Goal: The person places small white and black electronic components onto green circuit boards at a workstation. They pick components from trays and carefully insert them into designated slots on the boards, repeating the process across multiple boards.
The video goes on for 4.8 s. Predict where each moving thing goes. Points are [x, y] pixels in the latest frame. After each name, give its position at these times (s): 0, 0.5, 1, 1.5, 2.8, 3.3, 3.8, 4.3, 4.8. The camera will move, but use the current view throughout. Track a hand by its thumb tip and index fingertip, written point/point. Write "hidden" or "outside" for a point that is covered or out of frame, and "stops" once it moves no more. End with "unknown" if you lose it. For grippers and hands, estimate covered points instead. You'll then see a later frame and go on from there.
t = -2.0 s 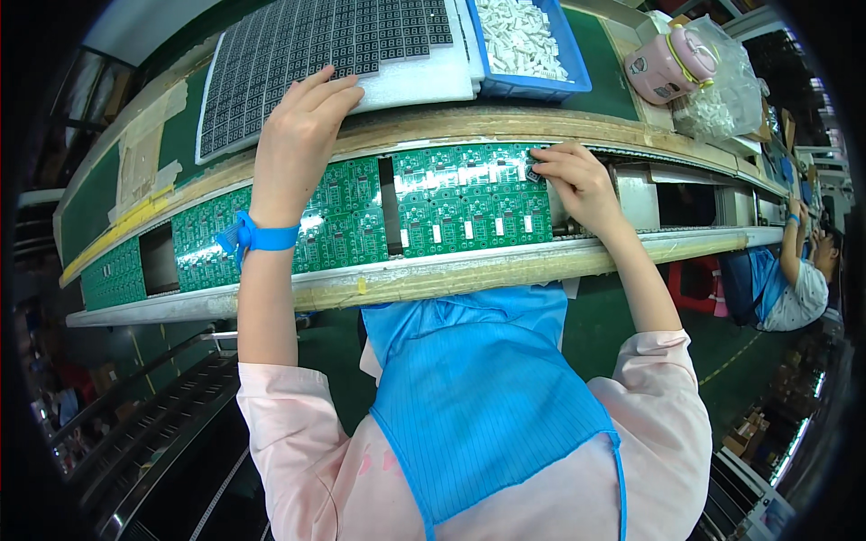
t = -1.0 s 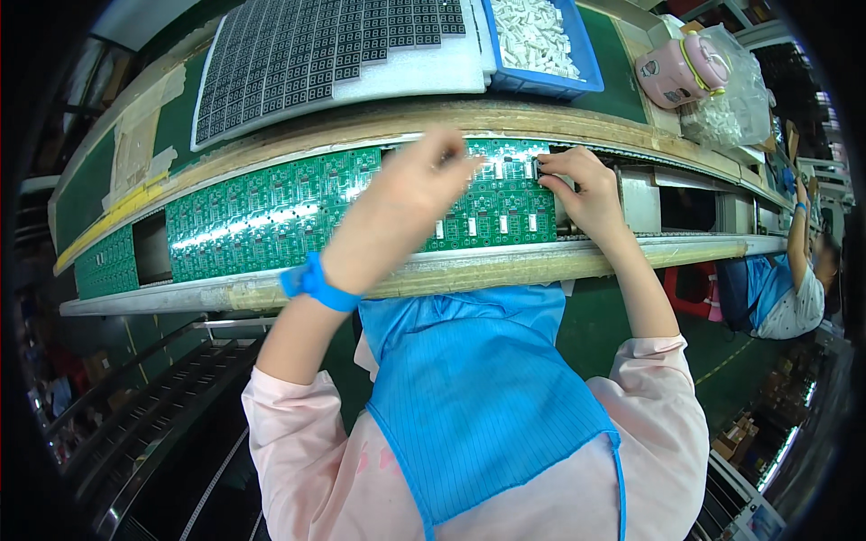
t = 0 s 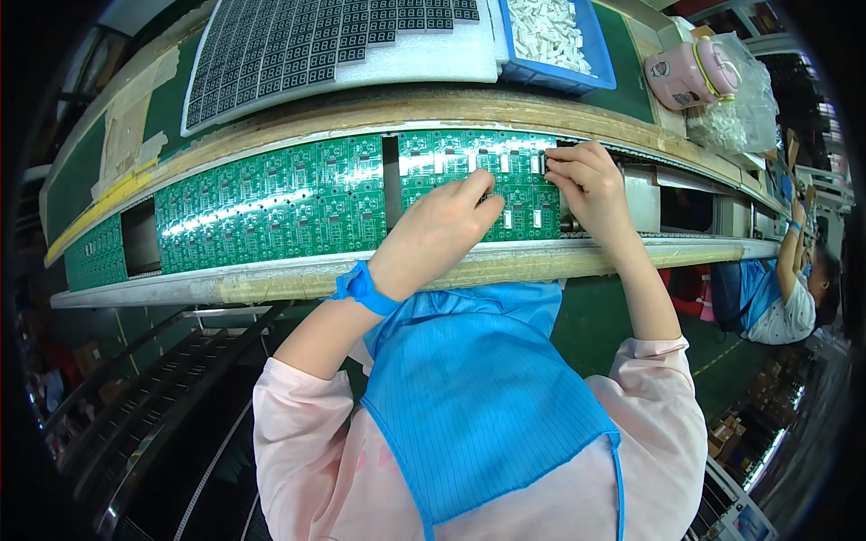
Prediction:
black seven-segment display: [486, 193] [487, 195] [489, 196] hidden [546, 230] [553, 217] stops
left hand: [473, 221]/[494, 200] [473, 222]/[494, 201] [475, 223]/[496, 201] [476, 222]/[495, 200] [533, 242]/[545, 212] [345, 59]/[339, 23] [318, 79]/[331, 40] [320, 71]/[326, 49] [333, 73]/[339, 44]
right hand: [551, 176]/[553, 164] [552, 179]/[553, 167] [553, 178]/[555, 167] [556, 178]/[556, 167] [544, 244]/[545, 227] [556, 231]/[555, 225] stops

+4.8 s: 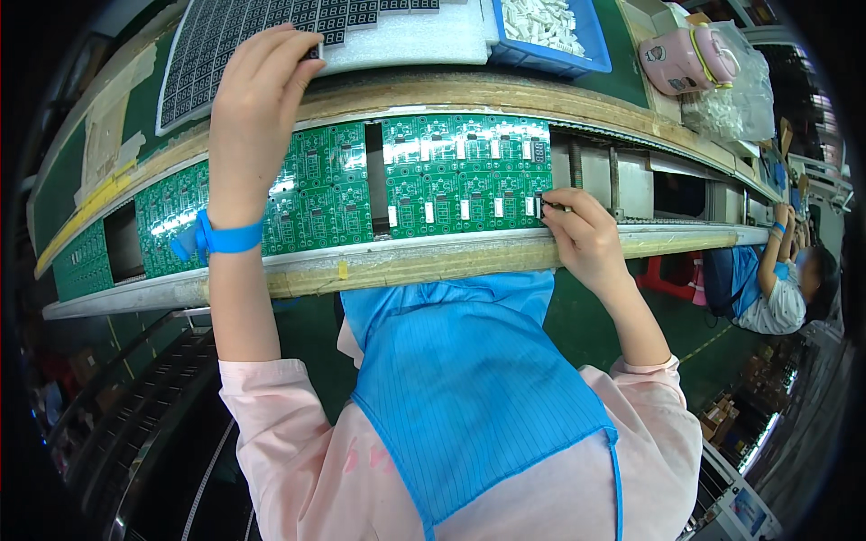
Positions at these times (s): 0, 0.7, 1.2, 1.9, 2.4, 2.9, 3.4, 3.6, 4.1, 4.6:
black seven-segment display: [311, 53] [473, 200] [517, 207] [515, 147] stops
black seven-segment display: hidden hidden hidden [300, 47] [277, 63] hidden hidden hidden hidden hidden
left hand: [312, 60]/[317, 30] [468, 212]/[469, 192] [510, 215]/[511, 198] [302, 62]/[303, 27] [274, 74]/[280, 40] [460, 189]/[466, 163] [470, 204]/[473, 185] [471, 213]/[472, 193] stops
right hand: [551, 219]/[551, 212] [551, 224]/[547, 212] [508, 220]/[510, 188] [517, 162]/[514, 129] [518, 163]/[519, 148] stops

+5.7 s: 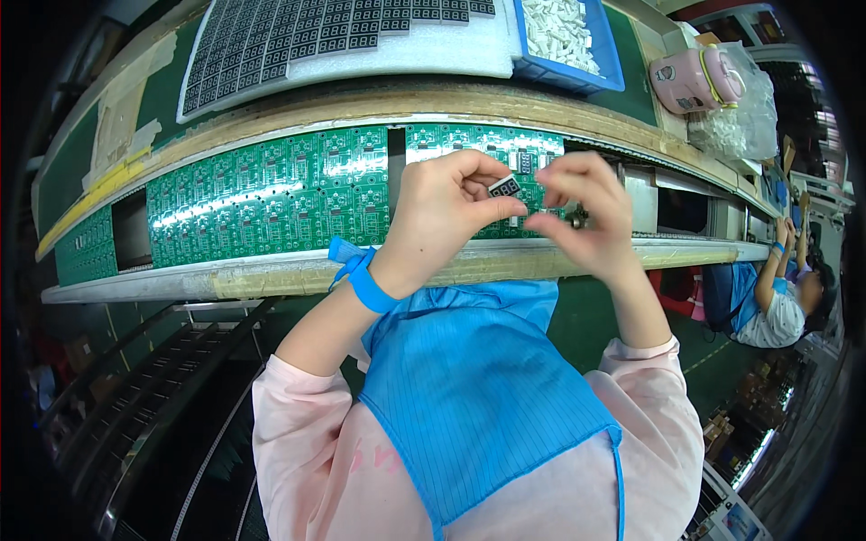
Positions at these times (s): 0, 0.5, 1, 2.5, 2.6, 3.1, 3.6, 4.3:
black seven-segment display: [503, 188] [556, 209] [527, 215] stops
left hand: [510, 202]/[508, 181] [457, 173]/[489, 135] [294, 64]/[297, 26] [289, 67]/[289, 38] [354, 103]/[376, 67] [462, 220]/[482, 193] [460, 218]/[483, 195] [503, 229]/[515, 209]
right hand: [522, 220]/[526, 178] [543, 228]/[558, 208] [529, 234]/[532, 219] [533, 230]/[535, 221] [534, 229]/[536, 220] [534, 229]/[537, 223] [535, 231]/[538, 223] [556, 209]/[550, 189]

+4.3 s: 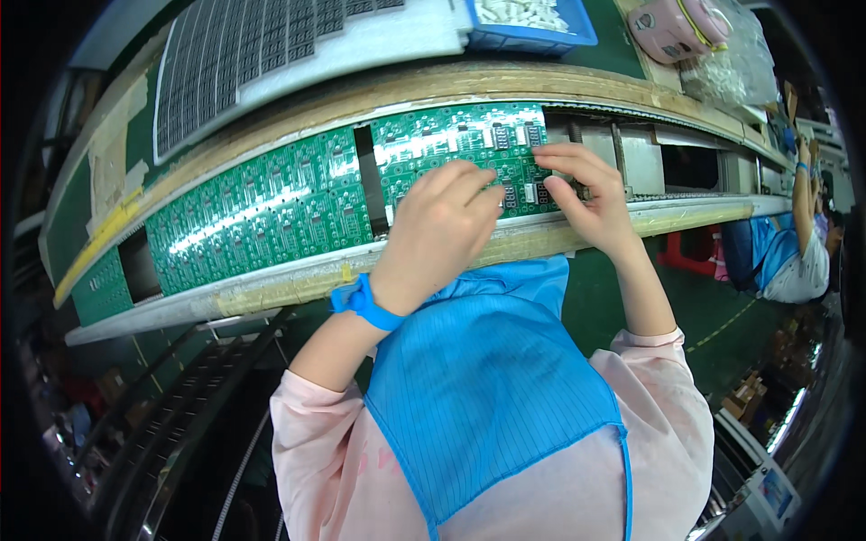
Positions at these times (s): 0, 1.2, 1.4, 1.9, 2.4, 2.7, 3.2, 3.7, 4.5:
black seven-segment display: [509, 197] [491, 193] [491, 196] [487, 196] [484, 197] [491, 201] [511, 196] stops
left hand: [489, 211]/[498, 188] [481, 212]/[488, 203] [478, 211]/[487, 202] [459, 211]/[475, 199] [458, 215]/[472, 200] [464, 218]/[473, 200] [367, 87]/[388, 73] [357, 55]/[328, 14] [358, 39]/[343, 9]
right hand: [545, 183]/[535, 163] [516, 187]/[511, 175] [514, 188]/[509, 177] [508, 192]/[512, 193] [509, 199]/[510, 197] [506, 197]/[507, 193] [545, 135]/[542, 112] outside [425, 13]/outside

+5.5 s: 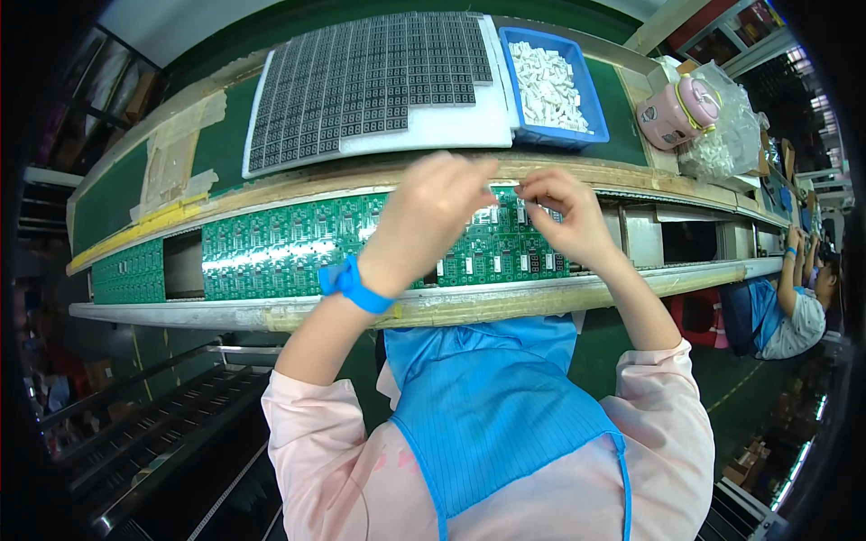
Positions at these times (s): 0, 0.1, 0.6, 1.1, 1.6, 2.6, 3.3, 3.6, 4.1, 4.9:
black seven-segment display: [521, 197] [517, 214] [512, 214] [516, 216] [518, 217] [505, 214] stops
left hand: [485, 202]/[485, 176] [491, 240]/[490, 218] [487, 261]/[490, 242] [489, 262]/[489, 246] [491, 263]/[492, 245] [509, 255]/[517, 238] [472, 246]/[491, 218] [474, 248]/[489, 223] [475, 249]/[487, 229] [474, 251]/[485, 233]
right hand: [529, 207]/[522, 195] [523, 223]/[514, 203] [515, 224]/[522, 200] [520, 227]/[530, 207] [523, 229]/[535, 212] [516, 273]/[513, 241] [527, 270]/[515, 240] [520, 277]/[520, 244] [523, 278]/[523, 251] [525, 275]/[521, 256]

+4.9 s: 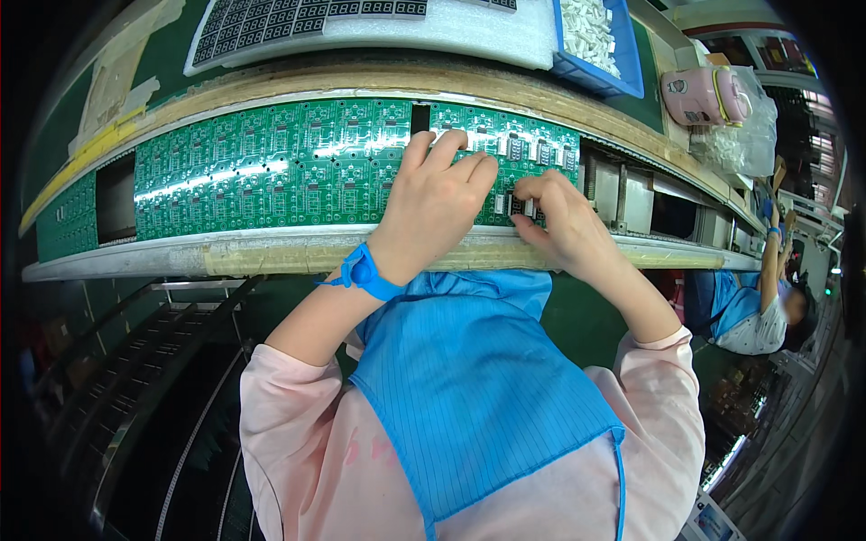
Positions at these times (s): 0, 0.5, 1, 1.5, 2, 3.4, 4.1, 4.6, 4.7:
black seven-segment display: [521, 206] [518, 205] [518, 205] [520, 206] [520, 205] [526, 205] [587, 213] stops
left hand: [470, 183]/[488, 164] [470, 181]/[488, 162] [474, 182]/[488, 164] [472, 183]/[484, 166] [472, 182]/[482, 169] [474, 189]/[500, 163] [481, 78]/[518, 55] [392, 28]/[414, 2] [390, 27]/[407, 4]
right hand: [523, 220]/[528, 198] [519, 223]/[520, 208] [521, 219]/[521, 211] [521, 219]/[524, 216] [524, 220]/[523, 212] [535, 227]/[525, 209] [508, 20]/outside [481, 15]/outside [485, 15]/[489, 5]

